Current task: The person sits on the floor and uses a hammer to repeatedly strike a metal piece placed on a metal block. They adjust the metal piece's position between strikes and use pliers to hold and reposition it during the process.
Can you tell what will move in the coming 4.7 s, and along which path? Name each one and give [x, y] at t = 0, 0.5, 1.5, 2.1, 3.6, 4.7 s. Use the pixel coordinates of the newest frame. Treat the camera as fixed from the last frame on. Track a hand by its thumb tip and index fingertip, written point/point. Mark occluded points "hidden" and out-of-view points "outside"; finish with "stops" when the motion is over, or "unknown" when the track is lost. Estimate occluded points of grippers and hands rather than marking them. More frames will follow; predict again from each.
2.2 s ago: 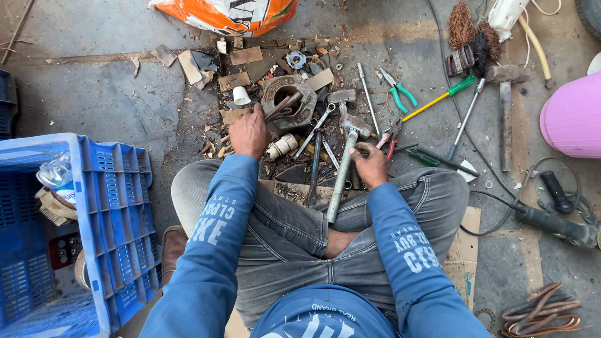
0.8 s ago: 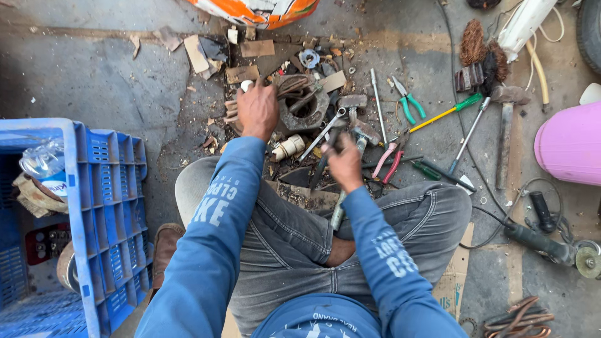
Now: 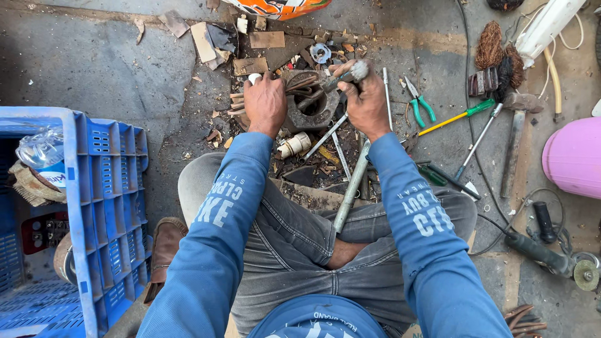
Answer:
bundle of bent copper wire: [272, 96] [272, 96] [268, 108] [268, 108] [269, 114] [271, 103]
dark steel chisel: [331, 84] [332, 81] [322, 75] [311, 84] [296, 86] [290, 89]
left hand: [277, 92]/[277, 91] [274, 95]/[275, 88] [339, 84]/[328, 45] [332, 84]/[327, 77] [320, 85]/[315, 81] [317, 89]/[311, 84]
right hand: [337, 81]/[341, 75] [340, 74]/[340, 69] [322, 79]/[324, 67] [358, 162]/[375, 152] [349, 94]/[338, 75] [344, 99]/[338, 85]

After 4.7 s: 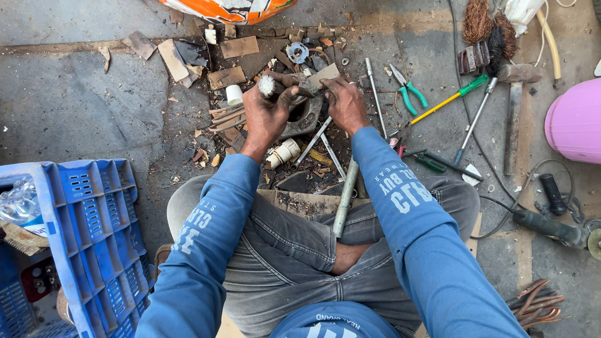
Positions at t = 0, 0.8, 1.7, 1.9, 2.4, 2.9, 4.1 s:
hammer with pale metal handle: [351, 177] [351, 177] [358, 174] [369, 167] [378, 159] [395, 193] [382, 188]
bundle of bent copper wire: [248, 113] [250, 112] [250, 112] [250, 112] [250, 112] [255, 116] [271, 91]
dark steel chisel: [269, 92] [275, 99] [292, 110] [292, 109] [269, 75] [330, 186] [330, 186]
left hand: [297, 89]/[289, 84] [304, 90]/[298, 86] [314, 89]/[309, 77] [319, 87]/[313, 79] [295, 68]/[284, 65] [310, 113]/[298, 100] [284, 93]/[283, 85]
right hand: [329, 93]/[320, 79] [345, 119]/[355, 95] [351, 151]/[348, 160] [357, 165]/[359, 165] [374, 159]/[372, 152] [386, 186]/[381, 181] [366, 174]/[363, 173]

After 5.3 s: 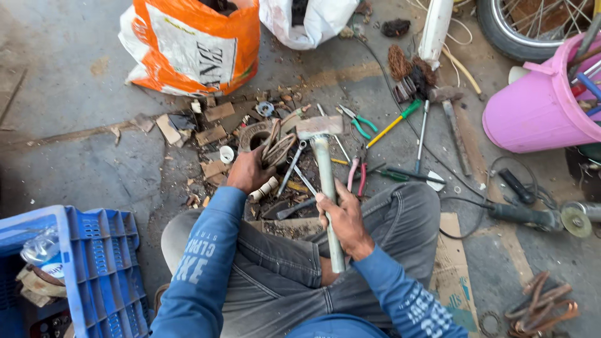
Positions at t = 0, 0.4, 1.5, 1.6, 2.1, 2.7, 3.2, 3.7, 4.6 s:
hammer with pale metal handle: [327, 183] [327, 180] [319, 207] [317, 205] [276, 162] [266, 172] [274, 165] [265, 170] [270, 156]
bundle of bent copper wire: [275, 147] [284, 160] [201, 179] [204, 179] [211, 180] [217, 178] stops
left hand: [273, 169]/[268, 150] [283, 174]/[280, 160] [196, 184]/[197, 181] [200, 183]/[200, 180] [211, 186]/[208, 187] [213, 184]/[209, 178] [215, 183]/[211, 178] [216, 180]/[211, 181] [216, 176]/[214, 174]
right hand: [318, 193]/[317, 181] [318, 187]/[319, 175] [311, 219]/[314, 198] [309, 217]/[315, 193] [276, 180]/[279, 148] [272, 194]/[268, 165] [273, 180]/[275, 150] [271, 183]/[268, 159] [279, 172]/[275, 147]

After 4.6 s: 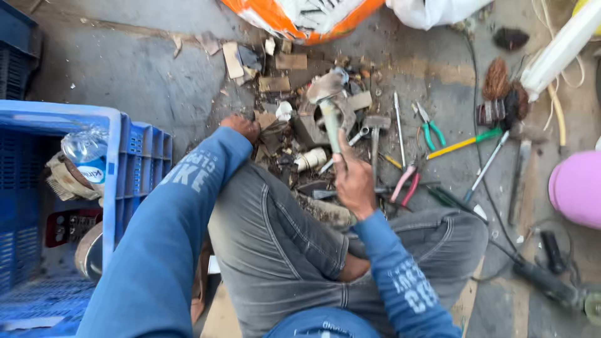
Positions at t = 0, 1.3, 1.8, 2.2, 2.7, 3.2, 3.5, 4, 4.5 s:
hammer with pale metal handle: [333, 131] [336, 148] [330, 152] [331, 142] [330, 135] [329, 128] [333, 141] [328, 142] [327, 140]
left hand: [259, 126]/[256, 122] [260, 145]/[255, 126] [272, 141]/[250, 135] [264, 133]/[256, 129] [275, 145]/[265, 137] [276, 143]/[262, 141] [270, 143]/[258, 145] [273, 145]/[257, 143] [262, 137]/[253, 132]
right hand: [336, 151]/[343, 124] [338, 162]/[343, 139] [330, 169]/[334, 147] [333, 161]/[337, 138] [336, 159]/[335, 136] [337, 152]/[339, 128] [335, 161]/[335, 139] [330, 156]/[330, 132] [328, 158]/[334, 137]

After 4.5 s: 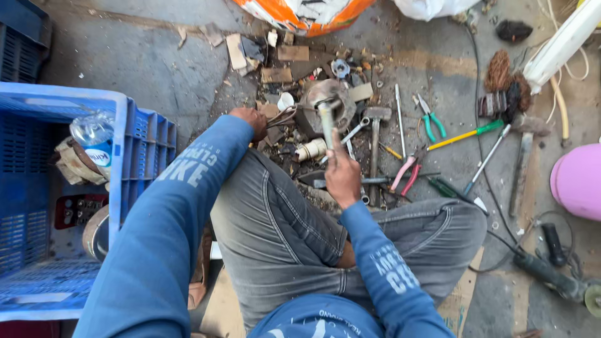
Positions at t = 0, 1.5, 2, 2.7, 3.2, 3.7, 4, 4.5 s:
hammer with pale metal handle: [329, 133] [326, 135] [330, 134] [351, 171] [334, 153] [329, 136] [330, 131] [335, 134]
bundle of bent copper wire: [271, 120] [276, 139] [275, 139] [273, 128] [269, 127] [278, 126] stops
left hand: [264, 130]/[256, 126] [276, 157]/[271, 147] [273, 161]/[264, 153] [277, 146]/[271, 140] [278, 138]/[264, 136] [283, 130]/[270, 132] stops
right hand: [329, 151]/[336, 130] [329, 163]/[331, 138] [331, 163]/[335, 140] [344, 179]/[353, 159] [328, 171]/[336, 150] [327, 163]/[332, 140] [332, 155]/[336, 130] [333, 157]/[339, 135]

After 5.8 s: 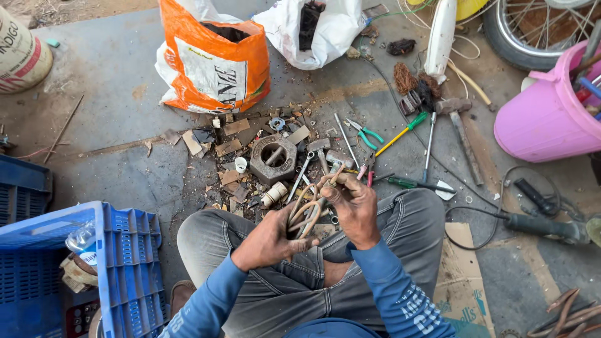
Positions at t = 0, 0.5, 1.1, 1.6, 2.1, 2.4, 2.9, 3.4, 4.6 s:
bundle of bent copper wire: [311, 207] [301, 240] [307, 251] [288, 215] [223, 194] [231, 165] [228, 159] [234, 167] [240, 169]
pliers with pink and red handles: [366, 171] [366, 171] [366, 171] [366, 171] [366, 171] [363, 174] [362, 175] [314, 148] [297, 184]
left hand: [318, 245]/[314, 209] [298, 278]/[298, 262] [304, 296]/[308, 266] [285, 243]/[265, 212] [240, 184]/[232, 186] [251, 169]/[239, 170] [251, 171]/[238, 169] [251, 181]/[244, 174] [256, 185]/[249, 179]
right hand: [323, 187]/[322, 177] [336, 218]/[322, 213] [335, 229]/[323, 219] [328, 195]/[322, 200] [324, 186]/[326, 185] [348, 186]/[374, 177] [349, 185]/[371, 178] [315, 167]/[330, 139] [299, 206]/[299, 170]

